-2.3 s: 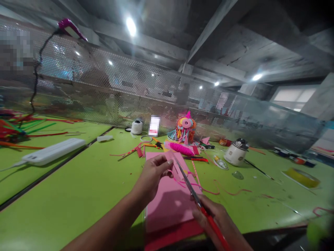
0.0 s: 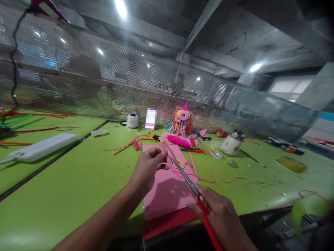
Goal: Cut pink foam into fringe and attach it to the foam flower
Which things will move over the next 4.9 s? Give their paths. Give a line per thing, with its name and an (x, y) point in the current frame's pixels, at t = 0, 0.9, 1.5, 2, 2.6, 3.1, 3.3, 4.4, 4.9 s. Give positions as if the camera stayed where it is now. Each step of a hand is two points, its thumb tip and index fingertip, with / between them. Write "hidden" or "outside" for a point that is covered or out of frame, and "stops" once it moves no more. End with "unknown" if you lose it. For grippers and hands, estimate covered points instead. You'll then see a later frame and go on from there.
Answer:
red and yellow handled scissors: (200, 199) (199, 197) (198, 195) (197, 196) (196, 195) (196, 195) (196, 195) (195, 194) (197, 196)
small pink foam fringe piece: (168, 153) (167, 153) (170, 156) (171, 157) (173, 161) (173, 162) (174, 162) (174, 165) (175, 166)
left hand: (170, 152)/(166, 158) (170, 152)/(169, 158) (173, 155)/(172, 158) (172, 154)/(171, 159) (174, 157)/(174, 162) (175, 159)/(173, 162) (175, 159)/(173, 163) stops
right hand: (191, 205)/(192, 190) (193, 205)/(192, 189) (190, 201)/(190, 190) (189, 202)/(189, 190) (187, 199)/(187, 189) (187, 200)/(187, 191) (188, 199)/(187, 193) stops

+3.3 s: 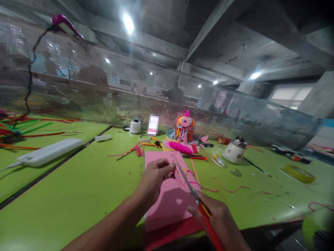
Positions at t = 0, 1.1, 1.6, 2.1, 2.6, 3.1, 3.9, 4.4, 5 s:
red and yellow handled scissors: (200, 204) (199, 203) (201, 206) (209, 211) (214, 209) (204, 214) (202, 212) (203, 213) (204, 215)
small pink foam fringe piece: (177, 169) (178, 172) (178, 174) (173, 160) stops
left hand: (179, 166)/(176, 170) (178, 167)/(174, 172) (178, 168)/(175, 172) (172, 159)/(172, 160) (172, 159)/(170, 162) (171, 157)/(171, 160) (172, 159)/(170, 162) (172, 158)/(171, 162) (172, 159)/(170, 165)
right hand: (191, 209)/(191, 202) (191, 209)/(190, 203) (192, 209)/(190, 203) (207, 224)/(200, 218) (209, 216)/(202, 202) (197, 221)/(193, 209) (198, 220)/(193, 214) (197, 219)/(192, 213) (197, 220)/(193, 217)

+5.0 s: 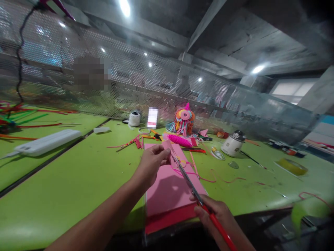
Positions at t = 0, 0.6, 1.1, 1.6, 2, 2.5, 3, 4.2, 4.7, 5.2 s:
small pink foam fringe piece: (171, 152) (172, 153) (173, 154) (174, 157) (175, 158) (174, 156) (175, 158) (177, 158) (177, 160) (177, 161)
left hand: (171, 150)/(170, 155) (172, 152)/(171, 157) (173, 152)/(171, 158) (174, 152)/(172, 158) (174, 152)/(173, 158) (172, 150)/(173, 153) (173, 151)/(176, 154) (174, 152)/(176, 154) (175, 153)/(176, 156) (176, 153)/(176, 157)

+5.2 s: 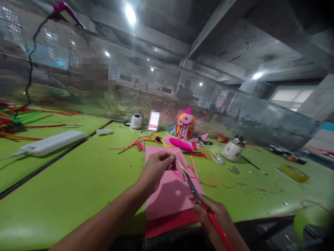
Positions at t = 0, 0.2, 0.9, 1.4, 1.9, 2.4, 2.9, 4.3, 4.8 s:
red and yellow handled scissors: (200, 202) (201, 202) (201, 202) (199, 201) (199, 200) (224, 192) (189, 149) (182, 152) (186, 153)
small pink foam fringe piece: (180, 165) (180, 165) (179, 164) (179, 165) (179, 165) (177, 159) (177, 167) (170, 165) (168, 163)
left hand: (178, 156)/(178, 160) (178, 157)/(177, 160) (177, 156)/(177, 160) (177, 157)/(176, 161) (175, 155)/(174, 158) (172, 151)/(172, 154) (177, 157)/(179, 156) (176, 152)/(174, 161) (174, 156)/(172, 158)
right hand: (194, 204)/(190, 202) (195, 205)/(191, 205) (194, 203)/(189, 205) (193, 202)/(189, 204) (193, 203)/(189, 202) (213, 197)/(209, 188) (183, 153)/(179, 145) (176, 157)/(174, 147) (179, 158)/(178, 148)

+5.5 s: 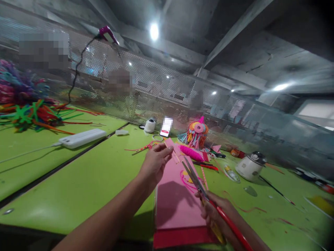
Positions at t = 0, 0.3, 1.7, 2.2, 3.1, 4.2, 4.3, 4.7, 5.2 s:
red and yellow handled scissors: (206, 197) (207, 203) (211, 209) stops
small pink foam fringe piece: (173, 151) (174, 153) (181, 162) (180, 161) (182, 163) (184, 168) (184, 168) (185, 169) (187, 171)
left hand: (174, 148)/(170, 147) (176, 150)/(172, 148) (183, 157)/(178, 156) (182, 154)/(179, 159) (183, 157)/(182, 161) (184, 158)/(184, 161) (184, 158)/(184, 162) (184, 158)/(184, 162) (185, 160)/(186, 164)
right hand: (202, 201)/(195, 197) (203, 210)/(196, 203) (203, 212)/(198, 207) (204, 212)/(198, 210) (203, 212)/(197, 208) (203, 213)/(198, 211) (203, 213)/(198, 211) (204, 215)/(198, 209) (205, 213)/(199, 207)

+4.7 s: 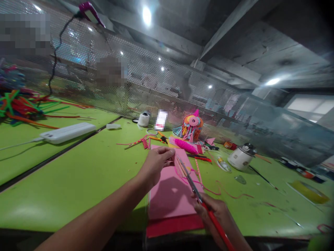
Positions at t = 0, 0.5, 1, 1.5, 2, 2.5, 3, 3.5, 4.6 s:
red and yellow handled scissors: (201, 200) (202, 200) (202, 199) (203, 199) (203, 200) (203, 202) (211, 209) stops
small pink foam fringe piece: (178, 162) (179, 163) (180, 164) (181, 164) (182, 166) (180, 161) (178, 154) (180, 156) (181, 157)
left hand: (176, 151)/(177, 155) (177, 152)/(179, 157) (179, 153)/(182, 157) (180, 154)/(183, 156) (182, 155)/(181, 156) (178, 152)/(176, 154) (175, 146)/(172, 147) (178, 150)/(175, 150) (178, 150)/(175, 150)
right hand: (195, 204)/(191, 199) (196, 203)/(191, 197) (197, 203)/(192, 201) (197, 203)/(192, 200) (196, 201)/(192, 199) (195, 205)/(192, 200) (209, 220)/(200, 209) (204, 213)/(196, 202) (204, 213)/(196, 200)

